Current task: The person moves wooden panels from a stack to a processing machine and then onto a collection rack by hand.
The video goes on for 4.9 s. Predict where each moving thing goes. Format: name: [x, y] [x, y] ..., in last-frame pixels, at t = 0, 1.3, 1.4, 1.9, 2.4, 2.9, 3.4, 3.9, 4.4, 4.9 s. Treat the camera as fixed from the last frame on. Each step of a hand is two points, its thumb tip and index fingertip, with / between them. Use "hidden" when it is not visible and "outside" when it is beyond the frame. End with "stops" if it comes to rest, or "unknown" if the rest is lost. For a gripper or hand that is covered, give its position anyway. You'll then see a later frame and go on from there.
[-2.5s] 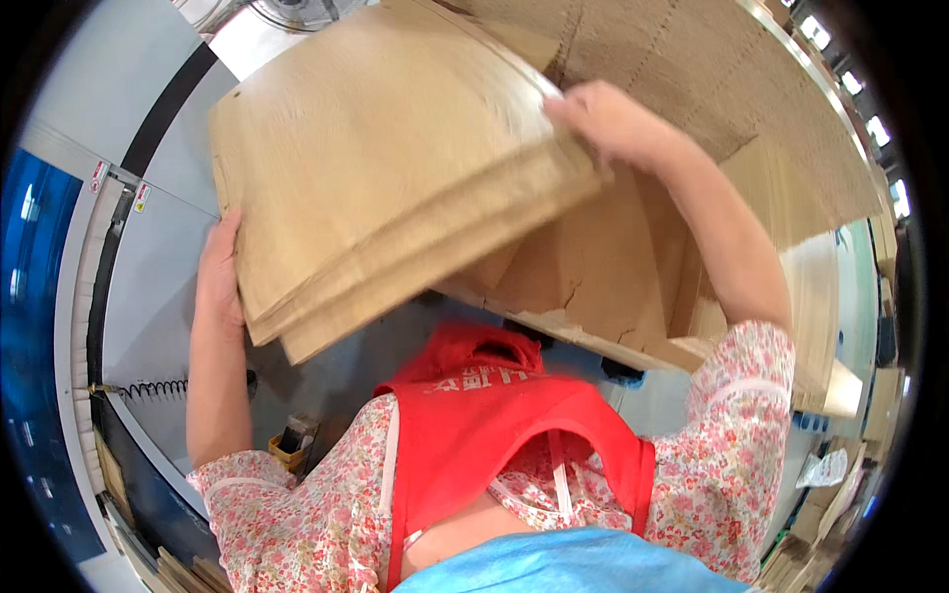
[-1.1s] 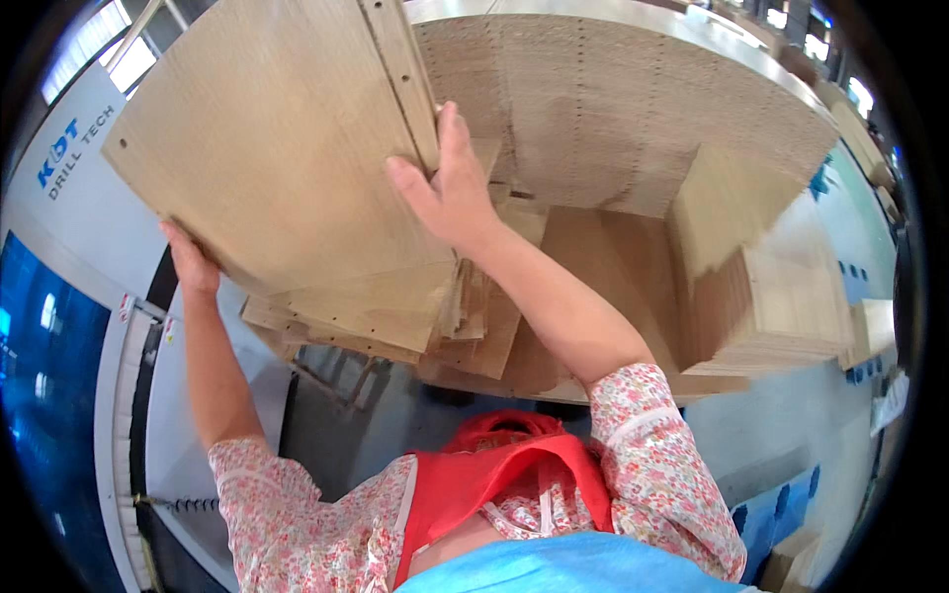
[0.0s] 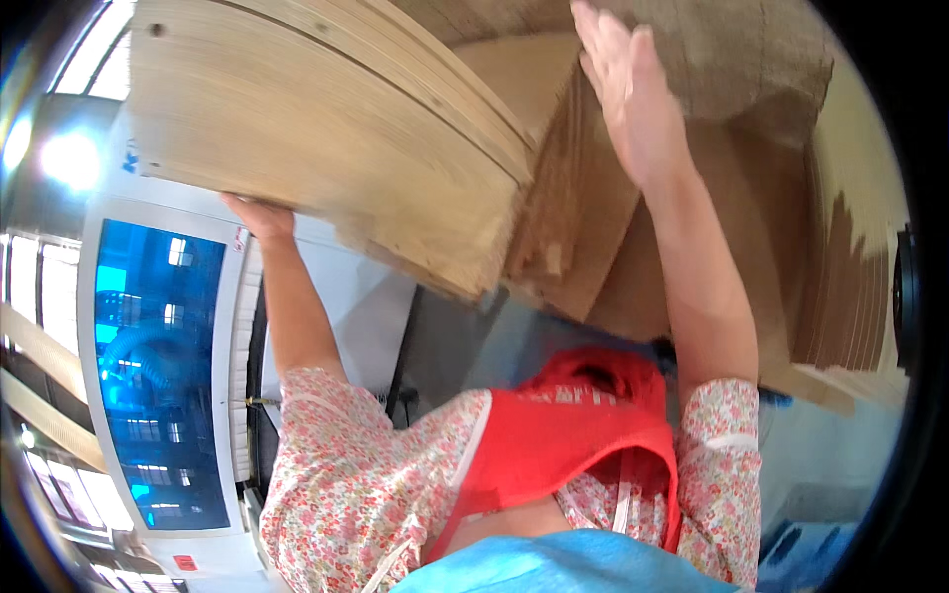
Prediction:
bundle of drilled wooden panels: [334, 119] [318, 59] [322, 51] [806, 224] hidden hidden hidden hidden hidden hidden
left hand: [216, 196]/[240, 167] [269, 201]/[288, 169] [260, 197]/[286, 163] [315, 123]/[401, 88] [838, 214]/[805, 233] [852, 289]/[834, 229] [791, 431]/[773, 272] [819, 420]/[799, 275] [855, 359]/[821, 217] [880, 360]/[834, 201]
right hand: [646, 29]/[585, 7] [505, 151]/[534, 85] [511, 166]/[556, 87] unknown

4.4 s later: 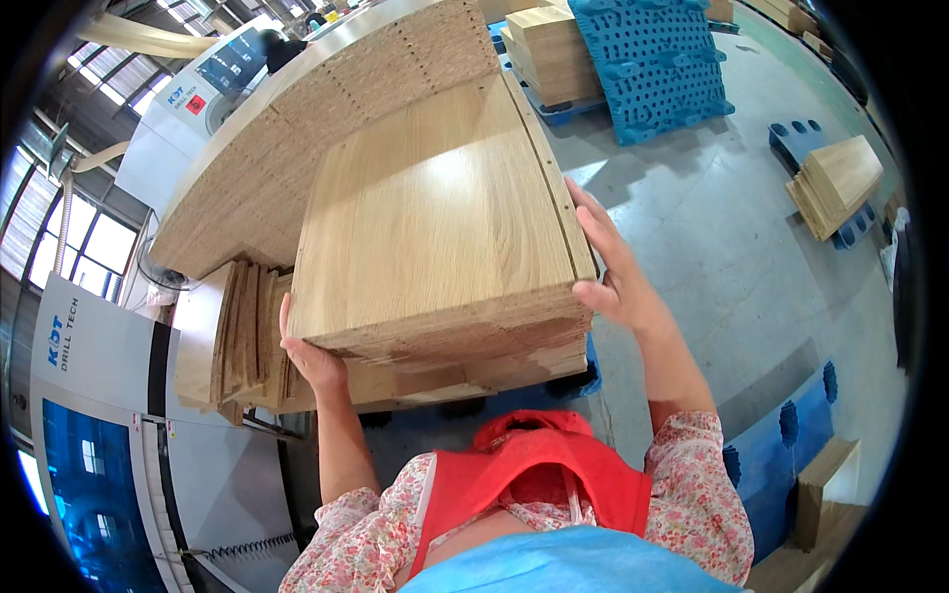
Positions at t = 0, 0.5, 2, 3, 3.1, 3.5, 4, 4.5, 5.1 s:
bundle of drilled wooden panels: [430, 208] [448, 214] [409, 210] [398, 220] [398, 218] [408, 217] [423, 217] [359, 240] [359, 240]
left hand: [281, 347]/[289, 295] [290, 336]/[288, 283] [272, 346]/[282, 301] [275, 356]/[280, 309] [274, 359]/[279, 311] [278, 356]/[283, 312] [301, 341]/[302, 308] [333, 360]/[317, 304] [204, 445]/[201, 417]
right hand: [571, 291]/[579, 207] [589, 254]/[575, 178] [567, 117]/[535, 106] [519, 83]/[502, 73] [523, 84]/[505, 76] [546, 115]/[527, 114] [542, 118]/[525, 124] [620, 52]/[608, 56] [197, 315]/[202, 284]

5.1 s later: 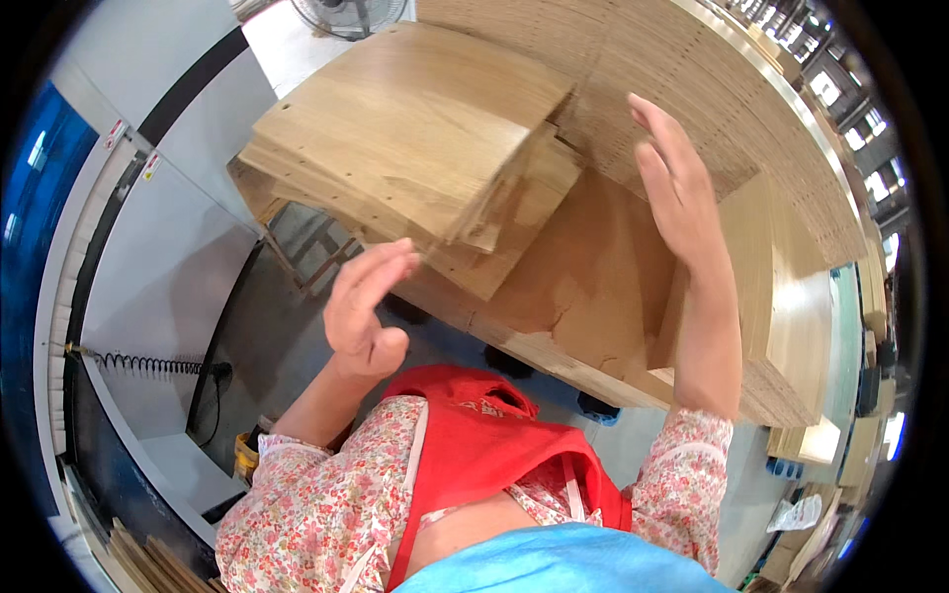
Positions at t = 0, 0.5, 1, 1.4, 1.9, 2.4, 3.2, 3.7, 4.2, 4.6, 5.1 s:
bundle of drilled wooden panels: [415, 119] [436, 120] [422, 146] [432, 223] [429, 78] [426, 24] [480, 42] [776, 287] [766, 315] [713, 278] [729, 261]
left hand: [399, 336]/[400, 254] [306, 338]/[300, 308] [324, 201]/[338, 199] [314, 228]/[326, 236] [283, 126]/[268, 109] [254, 78]/[263, 59] [275, 90]/[306, 85] [717, 121]/[674, 140] [734, 219]/[690, 227] [725, 225]/[696, 227] [717, 233]/[714, 221]
right hand: [650, 142]/[647, 105] [516, 55]/[532, 49] [520, 91]/[541, 81] [560, 186]/[550, 198] [609, 87]/[617, 80] [605, 63]/[593, 49] [688, 121]/[689, 113] [884, 341]/[858, 321] [834, 346]/[812, 349] [864, 383]/[851, 368] [831, 383]/[821, 351]

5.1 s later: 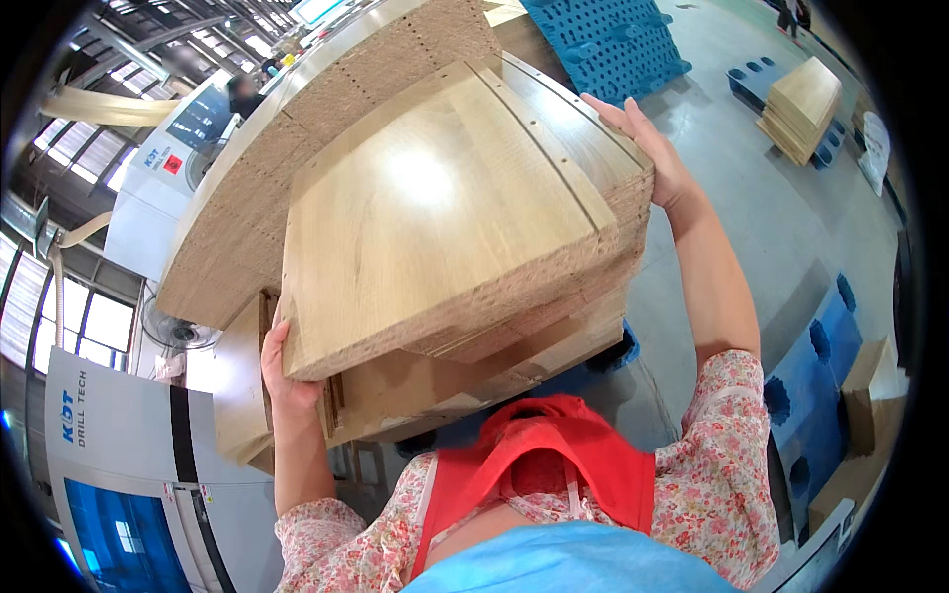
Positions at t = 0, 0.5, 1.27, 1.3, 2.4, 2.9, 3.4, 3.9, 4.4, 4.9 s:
bundle of drilled wooden panels: [430, 215] [462, 183] [467, 160] [467, 161] [472, 156] [449, 154] stops
left hand: [280, 323]/[298, 296] [305, 283]/[325, 257] [293, 239]/[335, 207] [295, 237]/[339, 203] [378, 284]/[334, 246] [397, 337]/[359, 301] [405, 484]/[404, 478] [371, 511]/[368, 506] [351, 530]/[344, 530] outside
right hand: [630, 98]/[584, 101] [638, 97]/[585, 101] [648, 82]/[601, 99] [656, 83]/[610, 97] [669, 69]/[626, 87] [695, 117]/[682, 115] [559, 419]/[570, 413] [333, 191]/[344, 180] [238, 517]/[236, 521] [252, 578]/[255, 582]

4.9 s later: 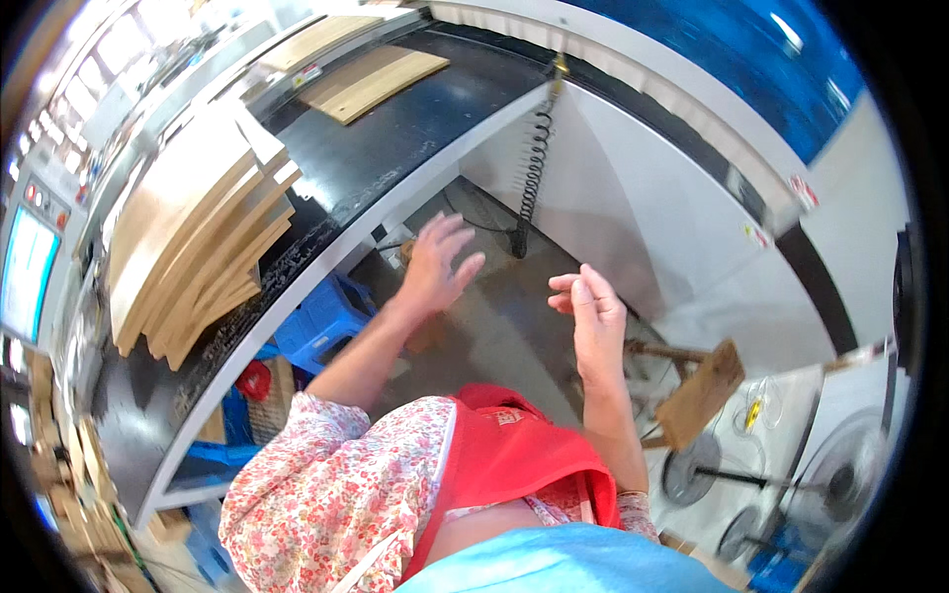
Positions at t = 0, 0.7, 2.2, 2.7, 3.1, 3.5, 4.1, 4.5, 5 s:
drilled wooden panel: [371, 82] [373, 80] [385, 63] [378, 58] [419, 41] [408, 55] [664, 287] [714, 528] outside
left hand: [474, 261]/[467, 235] [422, 93]/[400, 89] [382, 128]/[364, 135] [385, 134]/[365, 140] [355, 73]/[363, 80] [400, 74]/[361, 78] [572, 309]/[512, 338] [560, 528]/[548, 550] outside
right hand: [575, 284]/[571, 261] [527, 122]/[522, 123] [435, 40]/[424, 40] [441, 44]/[430, 39] [457, 19]/[435, 25] [404, 18]/[382, 25] [274, 96]/[248, 120] [317, 165]/[290, 188] [331, 184]/[305, 195]

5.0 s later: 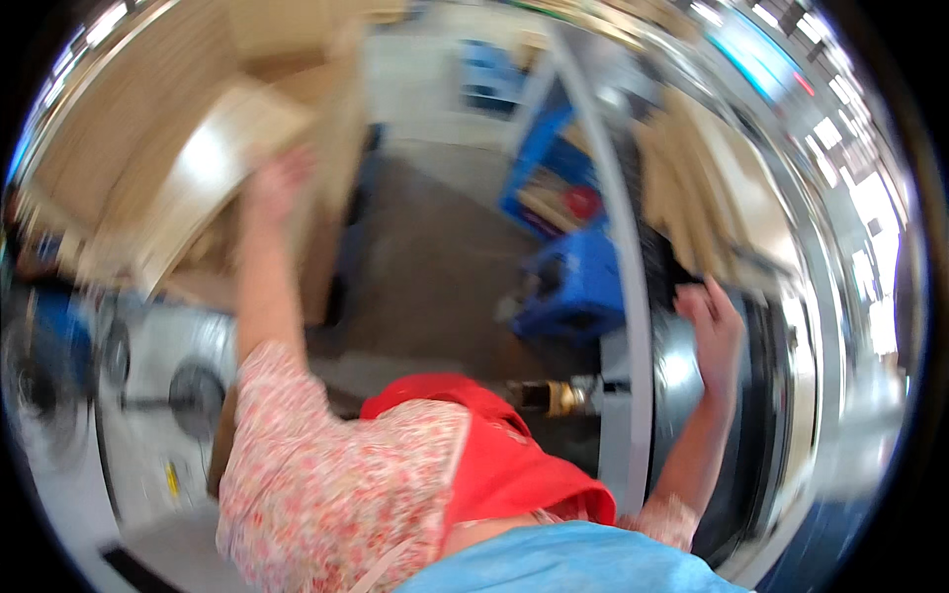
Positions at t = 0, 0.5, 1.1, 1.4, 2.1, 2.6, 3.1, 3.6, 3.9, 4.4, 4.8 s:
drilled wooden panel: [208, 170] [229, 151] stops
plain wooden panel: [741, 185] [747, 188] [763, 218] [754, 315] [708, 429] [706, 476] [719, 528] [728, 530] [724, 527] [726, 523] [733, 528]
left hand: [258, 147]/[303, 146] [326, 156]/[351, 164] [515, 222]/[522, 232] [651, 252]/[668, 269] [682, 403]/[674, 412] [652, 431]/[677, 426] [689, 495]/[705, 487] [698, 522]/[707, 511] [700, 528]/[708, 519] [699, 525]/[707, 514] [699, 521]/[712, 510]
right hand: [702, 298]/[705, 278] [751, 251]/[759, 255] [779, 295]/[769, 300] [747, 443]/[744, 426] [669, 462]/[679, 462] [672, 507]/[679, 510] [682, 559]/[680, 562] [687, 564]/[674, 578] [695, 559]/[685, 576] stops

